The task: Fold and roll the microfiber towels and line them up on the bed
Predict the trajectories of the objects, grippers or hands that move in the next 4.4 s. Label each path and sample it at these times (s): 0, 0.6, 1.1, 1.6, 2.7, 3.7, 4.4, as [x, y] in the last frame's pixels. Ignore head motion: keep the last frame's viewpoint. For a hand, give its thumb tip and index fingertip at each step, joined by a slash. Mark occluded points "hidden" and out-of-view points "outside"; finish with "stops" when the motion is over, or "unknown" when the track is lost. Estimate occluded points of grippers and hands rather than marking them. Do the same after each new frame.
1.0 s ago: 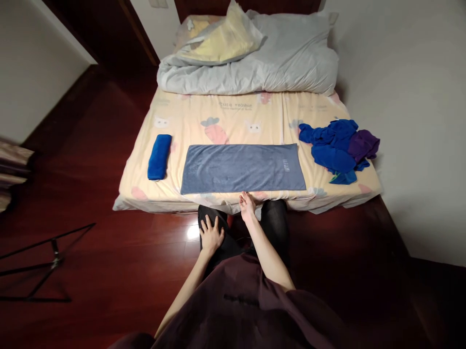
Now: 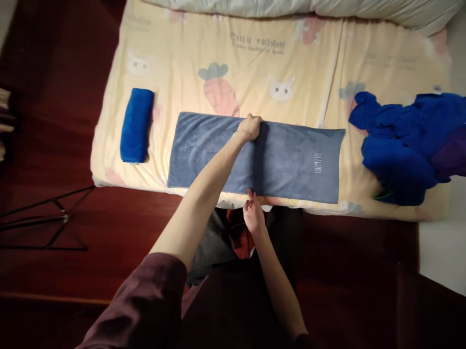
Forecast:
grey-blue microfiber towel: [255, 158] [256, 158] [255, 157] [258, 161] outside [264, 305] [259, 102]
left hand: [258, 127]/[263, 124] [267, 120]/[262, 117] [260, 110]/[261, 106] [271, 96]/[269, 90] unknown
right hand: [254, 195]/[251, 193] [254, 195]/[252, 194] [253, 199]/[252, 196] [260, 210]/[257, 212] unknown

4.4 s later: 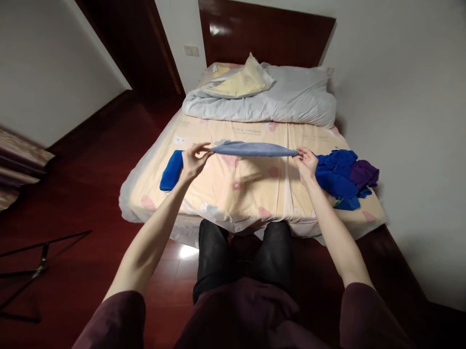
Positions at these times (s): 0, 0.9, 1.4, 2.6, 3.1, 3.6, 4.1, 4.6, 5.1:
grey-blue microfiber towel: [253, 149] [250, 187] [249, 188] [248, 192] [248, 193] [248, 192] [247, 194] [248, 186] [248, 186]
left hand: [215, 153]/[210, 145] [221, 207]/[217, 203] [221, 212]/[217, 209] [232, 169]/[227, 173] [230, 165]/[229, 166] [229, 163]/[228, 164] [229, 167]/[228, 165] [248, 178]/[249, 170] [241, 173]/[236, 165]
right hand: [291, 157]/[296, 151] [278, 208]/[281, 205] [275, 213]/[280, 211] [267, 171]/[271, 171] [266, 166]/[268, 167] [269, 166]/[269, 166] [265, 170]/[267, 169] [250, 178]/[250, 169] [259, 172]/[262, 167]

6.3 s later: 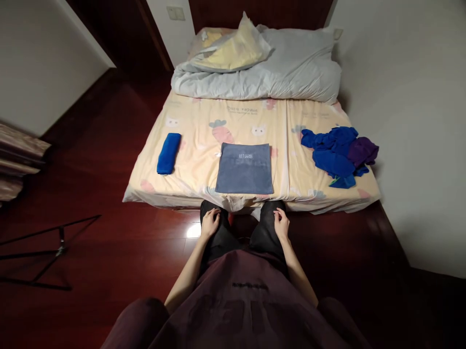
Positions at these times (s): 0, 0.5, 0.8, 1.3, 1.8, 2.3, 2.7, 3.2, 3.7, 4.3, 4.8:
left hand: [219, 214]/[222, 212] [218, 203]/[216, 197] [220, 190]/[218, 189] [219, 187]/[216, 193] [218, 191]/[216, 191] [219, 186]/[216, 184] [220, 182]/[217, 182] [217, 184]/[217, 186] stops
right hand: [276, 213]/[275, 209] [274, 200]/[274, 197] [270, 192]/[271, 190] [271, 190]/[272, 195] [271, 193]/[271, 192] [269, 189]/[271, 189] [268, 183]/[270, 183] [267, 183]/[271, 190] stops

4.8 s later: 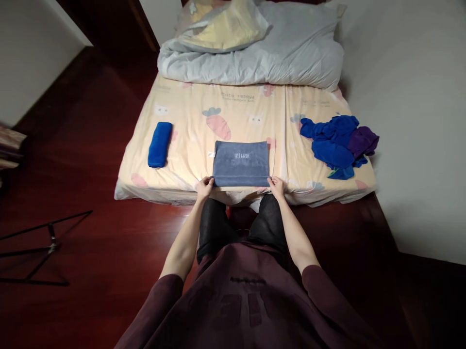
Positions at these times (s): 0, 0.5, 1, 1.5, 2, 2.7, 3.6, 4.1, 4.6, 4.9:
left hand: [213, 178]/[213, 181] [213, 178]/[211, 174] [221, 188]/[226, 177] [220, 180]/[227, 177] [216, 185]/[223, 181] [215, 179]/[214, 180] [213, 180]/[209, 184] [213, 181]/[209, 185] [214, 181]/[211, 185] [213, 182]/[212, 176]
right hand: [268, 177]/[270, 181] [270, 178]/[270, 175] [257, 186]/[254, 178] [263, 183]/[256, 176] [264, 185]/[258, 180] [264, 176]/[266, 180] [264, 175]/[270, 182] [265, 176]/[272, 182] [266, 177]/[270, 182] [267, 178]/[269, 177]

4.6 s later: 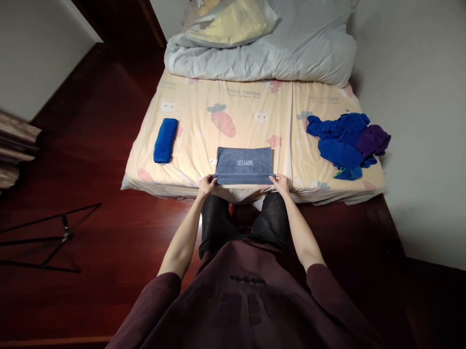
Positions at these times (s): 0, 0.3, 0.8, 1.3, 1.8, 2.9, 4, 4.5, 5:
left hand: [217, 178]/[214, 182] [217, 180]/[215, 174] [226, 184]/[228, 174] [221, 182]/[227, 171] [220, 180]/[228, 175] [218, 176]/[215, 178] [217, 174]/[213, 174] [217, 176]/[214, 176] [218, 177]/[219, 173]
right hand: [270, 176]/[274, 181] [271, 176]/[273, 176] [269, 181]/[264, 175] [269, 181]/[265, 172] [271, 182]/[266, 175] [271, 175]/[274, 180] [271, 173]/[278, 182] [269, 173]/[276, 181] [271, 175]/[272, 172]

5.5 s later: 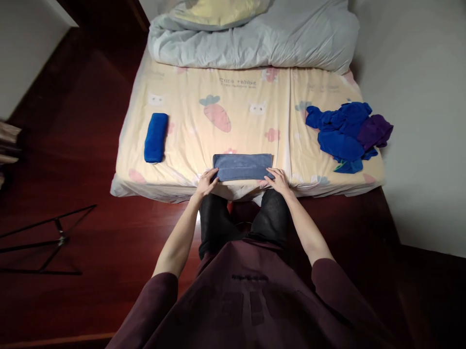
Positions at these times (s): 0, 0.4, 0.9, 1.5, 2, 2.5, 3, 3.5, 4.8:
grey-blue microfiber towel: [243, 168] [243, 167] [242, 164] [241, 167] [241, 169] [241, 169] [241, 169] [241, 169] [154, 136]
left hand: [219, 178]/[220, 170] [218, 179]/[219, 169] [215, 173]/[216, 169] [214, 167]/[210, 167] [213, 165]/[208, 167] [214, 167]/[210, 168] [231, 189]/[227, 186] unknown
right hand: [266, 177]/[265, 169] [269, 177]/[266, 168] [268, 172]/[268, 167] [268, 168]/[269, 169] [268, 167]/[272, 166] unknown

